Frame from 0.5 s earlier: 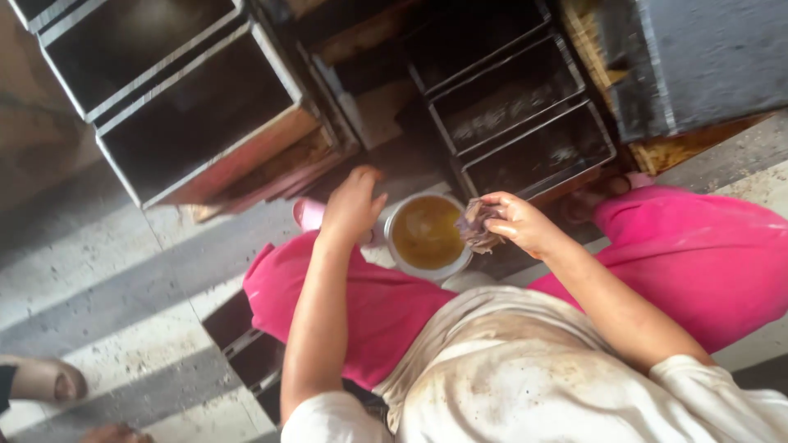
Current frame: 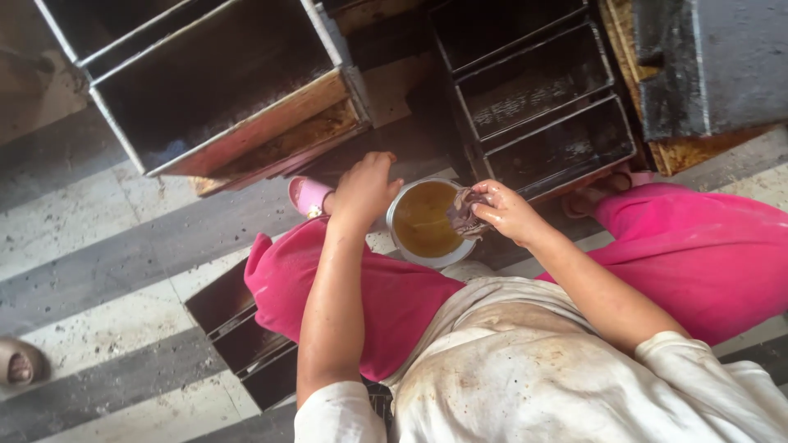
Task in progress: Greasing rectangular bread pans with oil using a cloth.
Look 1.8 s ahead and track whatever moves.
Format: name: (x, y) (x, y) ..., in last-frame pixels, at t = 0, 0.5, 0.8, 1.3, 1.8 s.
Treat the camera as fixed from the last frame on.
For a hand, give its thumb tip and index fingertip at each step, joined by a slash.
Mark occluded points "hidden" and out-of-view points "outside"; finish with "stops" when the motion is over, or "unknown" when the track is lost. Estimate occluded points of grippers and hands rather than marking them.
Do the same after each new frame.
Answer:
crumpled oily cloth: (467, 213) (521, 166) (502, 166) stops
left hand: (400, 182)/(390, 157) (397, 183)/(388, 160) (399, 180)/(390, 159) (374, 200)/(365, 189) (367, 188)/(359, 178)
right hand: (473, 208)/(468, 195) (528, 170)/(528, 149) (567, 113)/(561, 96) outside outside

